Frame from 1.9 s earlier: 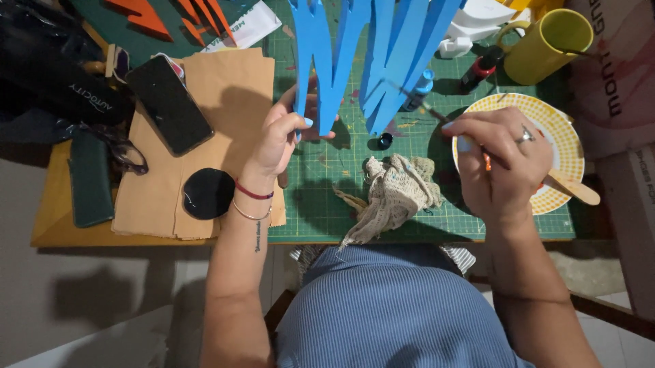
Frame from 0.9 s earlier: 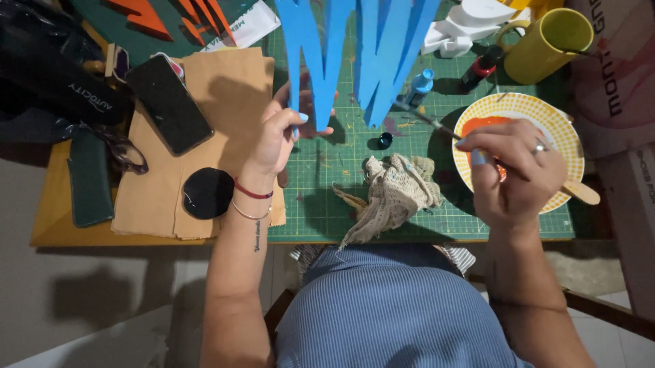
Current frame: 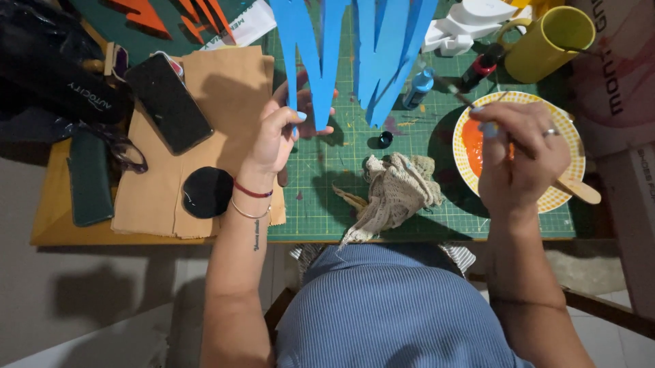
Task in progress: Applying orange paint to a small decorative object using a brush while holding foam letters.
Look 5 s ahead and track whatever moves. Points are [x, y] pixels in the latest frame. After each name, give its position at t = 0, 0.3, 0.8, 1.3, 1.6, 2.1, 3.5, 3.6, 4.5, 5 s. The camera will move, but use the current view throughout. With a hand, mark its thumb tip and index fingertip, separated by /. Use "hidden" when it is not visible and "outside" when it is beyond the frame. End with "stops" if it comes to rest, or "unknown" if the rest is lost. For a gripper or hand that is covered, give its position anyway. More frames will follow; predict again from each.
blue foam letters: [362, 47] [360, 45] [357, 45] [357, 44] [356, 42] [349, 40] [348, 38] [347, 38] [336, 29] [336, 29]
thin paintbrush: [489, 121] [460, 118] [487, 96] [473, 93] [473, 89] [466, 108] [439, 121] [435, 128] [461, 115] [481, 94]
left hand: [301, 114]/[311, 70] [301, 113]/[310, 72] [301, 111]/[308, 72] [301, 111]/[307, 70] [299, 111]/[307, 72] [297, 110]/[305, 67] [295, 109]/[300, 68] [294, 108]/[304, 67] [289, 104]/[301, 67] [290, 102]/[308, 84]
right hand: [501, 120]/[477, 117] [486, 130]/[467, 128] [519, 105]/[496, 108] [494, 97]/[478, 97] [498, 96]/[478, 96] [496, 127]/[477, 122] [467, 138]/[448, 133] [460, 141]/[442, 140] [492, 137]/[470, 127] [509, 104]/[489, 104]

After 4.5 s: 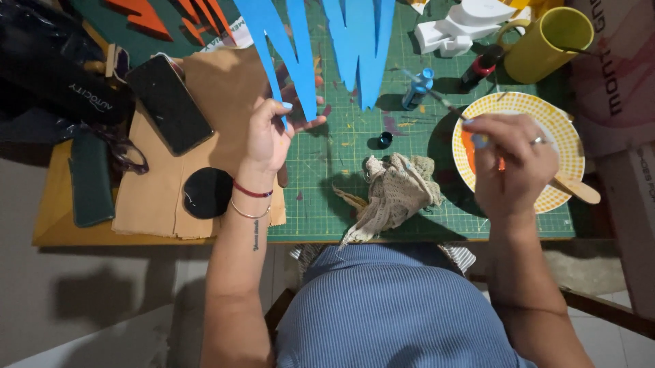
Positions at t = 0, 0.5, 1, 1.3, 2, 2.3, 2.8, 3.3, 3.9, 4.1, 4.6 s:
blue foam letters: [335, 31] [335, 30] [333, 28] [330, 27] [324, 28] [323, 27] [323, 26] [323, 25] [323, 25] [323, 24] [328, 31]
thin paintbrush: [458, 114] [478, 94] [466, 89] [482, 92] [430, 123] [422, 131] [421, 134] [419, 135] [409, 143] [414, 134] [393, 144]
left hand: [288, 105]/[300, 68] [289, 103]/[307, 84] [289, 104]/[304, 74] [285, 103]/[296, 73] [281, 101]/[294, 68] [281, 102]/[299, 74] [282, 101]/[301, 76] [282, 102]/[300, 73] [283, 101]/[301, 76] [282, 101]/[300, 75] [286, 100]/[292, 68]
right hand: [489, 137]/[468, 127] [506, 104]/[486, 104] [483, 95]/[469, 93] [513, 100]/[492, 103] [457, 142]/[442, 136] [445, 144]/[429, 141] [446, 144]/[429, 144] [448, 149]/[428, 148] [429, 156]/[413, 153] [439, 148]/[420, 145] [424, 158]/[405, 158]

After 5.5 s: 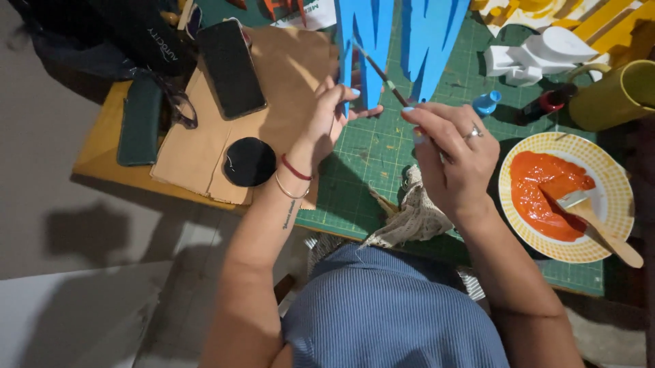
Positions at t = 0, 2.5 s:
thin paintbrush: [400, 98] [427, 115]
right hand: [425, 124]/[404, 111] [467, 132]/[449, 133]

